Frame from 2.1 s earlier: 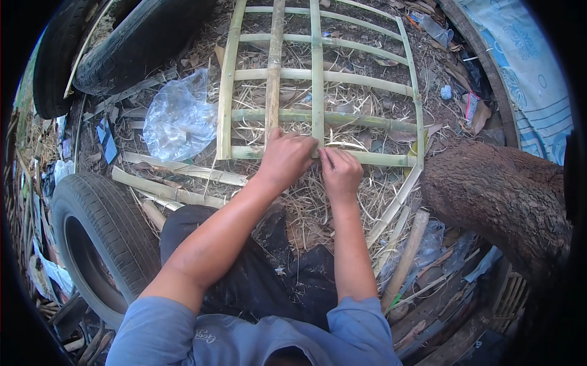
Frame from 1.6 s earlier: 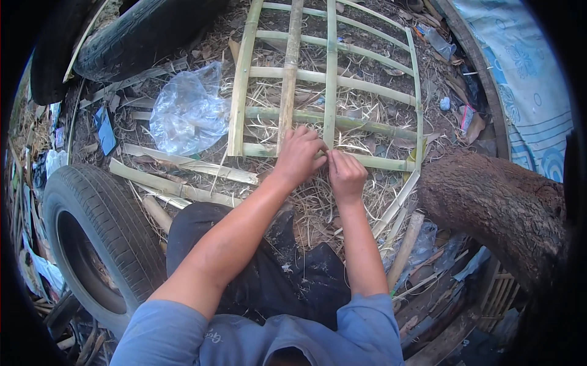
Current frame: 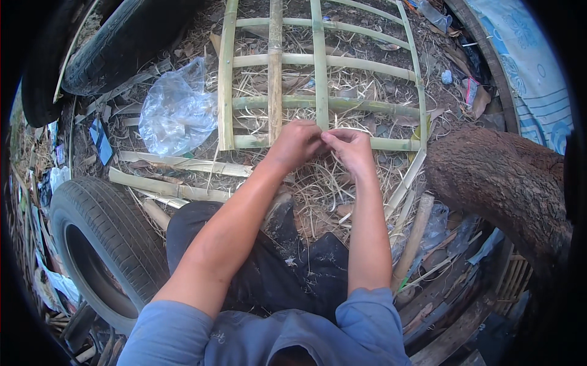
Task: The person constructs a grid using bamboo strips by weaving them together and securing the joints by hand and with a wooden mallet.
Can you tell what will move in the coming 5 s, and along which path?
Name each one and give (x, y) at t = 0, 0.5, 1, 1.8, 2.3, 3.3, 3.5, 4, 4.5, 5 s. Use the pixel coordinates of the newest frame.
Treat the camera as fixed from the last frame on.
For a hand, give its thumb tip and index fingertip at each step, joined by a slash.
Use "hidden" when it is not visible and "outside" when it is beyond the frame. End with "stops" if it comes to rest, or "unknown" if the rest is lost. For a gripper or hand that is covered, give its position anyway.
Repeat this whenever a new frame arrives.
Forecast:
thick bamboo pole mallet: (414, 240) (414, 240) (406, 244) (363, 198) (373, 196) (359, 198) (359, 198) (364, 199) (359, 199) (370, 193)
right hand: (322, 135)/(324, 134) (393, 198)/(400, 189) (385, 278)/(399, 268) (369, 249)/(382, 231) (374, 249)/(386, 229) (370, 254)/(382, 230) (368, 253)/(380, 230) (366, 255)/(379, 232) (370, 255)/(385, 232) (371, 250)/(385, 228)

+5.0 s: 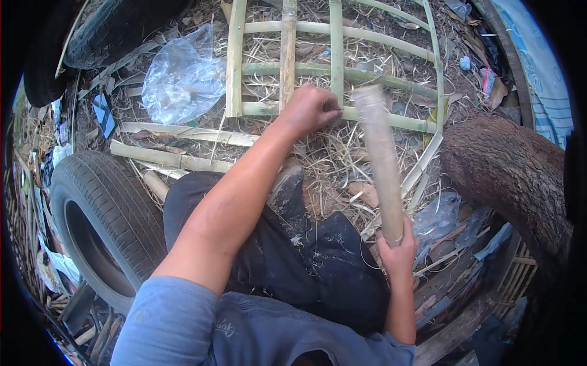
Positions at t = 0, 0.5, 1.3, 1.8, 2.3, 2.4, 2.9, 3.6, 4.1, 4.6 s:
thick bamboo pole mallet: (384, 172) (378, 175) (391, 173) (386, 176) (379, 172) (368, 171) (376, 169) (376, 171) (380, 168) (382, 170)
right hand: (381, 233)/(398, 211) (376, 236)/(393, 214) (370, 234)/(386, 213) (366, 234)/(382, 216) (368, 229)/(383, 212) (366, 230)/(381, 213) (367, 232)/(384, 215) (366, 232)/(379, 216) stops

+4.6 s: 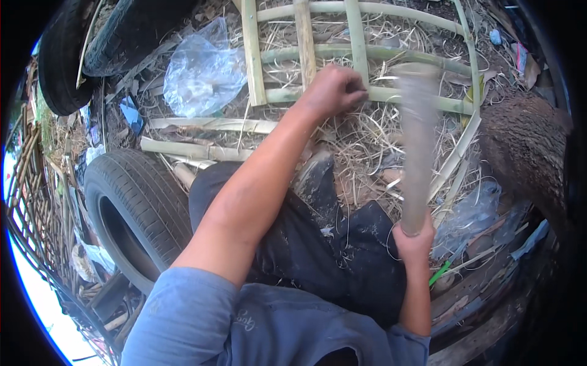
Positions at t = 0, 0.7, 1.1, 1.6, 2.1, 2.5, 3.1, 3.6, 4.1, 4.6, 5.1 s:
thick bamboo pole mallet: (418, 156) (404, 154) (415, 158) (396, 157) (407, 156) (396, 158) (461, 158) (411, 155) (457, 164) (463, 153) (434, 152)
left hand: (361, 94)/(356, 89) (366, 93)/(360, 88) (362, 95)/(357, 90) (361, 94)/(353, 91) (361, 97)/(354, 93) (359, 95)/(352, 90) (359, 96)/(355, 87) (340, 104)/(373, 65) (341, 106)/(369, 65) (339, 104)/(366, 57) (339, 103)/(366, 54)
right hand: (400, 223)/(413, 205) (404, 222)/(419, 207) (404, 220)/(418, 205) (403, 222)/(416, 207) (404, 224)/(418, 209) (405, 223)/(417, 207) (410, 225)/(424, 210) (408, 221)/(420, 206) (404, 226)/(420, 209) (409, 218)/(424, 202) (408, 219)/(419, 202)

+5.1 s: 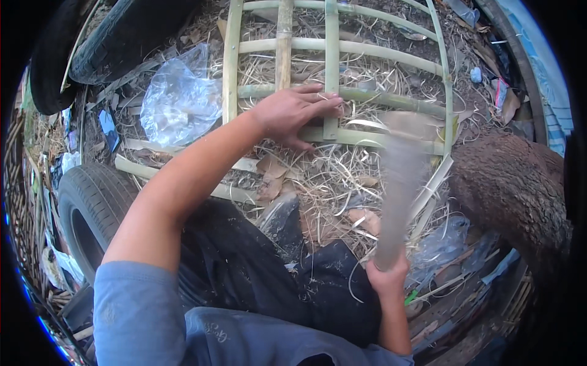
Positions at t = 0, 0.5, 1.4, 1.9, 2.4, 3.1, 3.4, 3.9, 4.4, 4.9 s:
thick bamboo pole mallet: (400, 192) (359, 197) (363, 193) (377, 187) (433, 205) (419, 197) (423, 194) (419, 191) (423, 197) (438, 211)
bamboo strip grid: (332, 48) (332, 48) (332, 48) (332, 48) (346, 35) (336, 44) stops
left hand: (308, 144)/(340, 97) (312, 144)/(340, 101) (310, 143)/(340, 99) (308, 145)/(341, 108) (314, 128)/(349, 104) (319, 147)/(340, 101) (318, 142)/(340, 96) (323, 128)/(325, 120) (329, 126)/(337, 105) (323, 147)/(347, 107)
right hand: (371, 256)/(383, 240) (367, 258)/(380, 243) (365, 256)/(379, 242) (371, 255)/(386, 240) (389, 276)/(408, 264) (385, 264)/(400, 251) (384, 265)/(402, 250) (375, 258)/(391, 245) (378, 257)/(396, 242) (382, 271)/(401, 255)

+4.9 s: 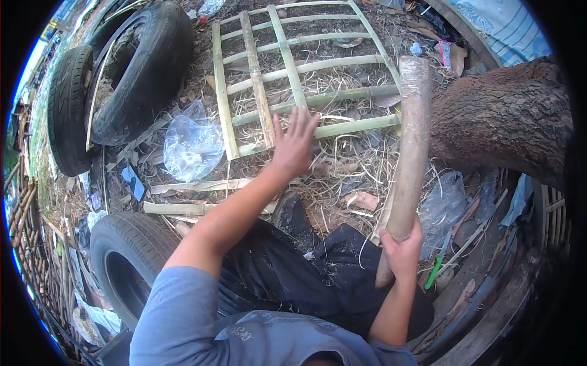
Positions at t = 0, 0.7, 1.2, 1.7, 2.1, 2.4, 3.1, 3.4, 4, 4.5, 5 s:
thick bamboo pole mallet: (412, 165) (454, 189) (436, 188) (429, 187) (421, 188) (385, 172) (381, 174) (389, 173) (381, 171) (361, 178) (364, 188)
left hand: (310, 154)/(317, 117) (318, 166)/(324, 157) (314, 168)/(311, 149) (323, 177)/(315, 153) (313, 175)/(319, 158) (299, 151)/(307, 112) (299, 155)/(308, 121) (298, 152)/(313, 116) (304, 156)/(313, 115) (307, 156)/(312, 113) (310, 156)/(312, 114)
right hand: (384, 231)/(397, 214) (401, 268)/(423, 244) (393, 261)/(411, 239) (389, 261)/(403, 242) (387, 259)/(401, 241) (378, 248)/(391, 227) (375, 239)/(385, 221) (379, 238)/(388, 223) (376, 235)/(387, 217) (382, 232)/(390, 216) (378, 239)/(385, 224)

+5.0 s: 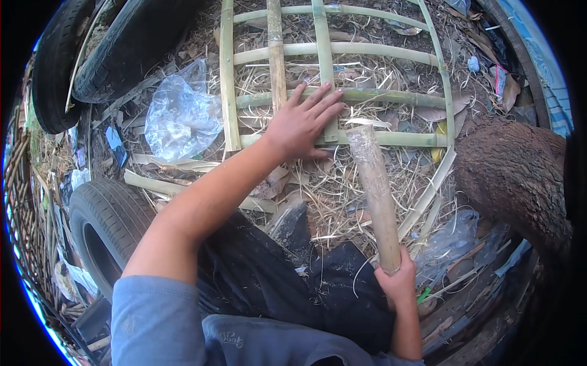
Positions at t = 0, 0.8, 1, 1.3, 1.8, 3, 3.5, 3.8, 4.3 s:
thick bamboo pole mallet: (379, 203) (374, 198) (381, 197) (362, 200) (379, 197) (364, 199) (370, 194) (387, 198) (397, 196)

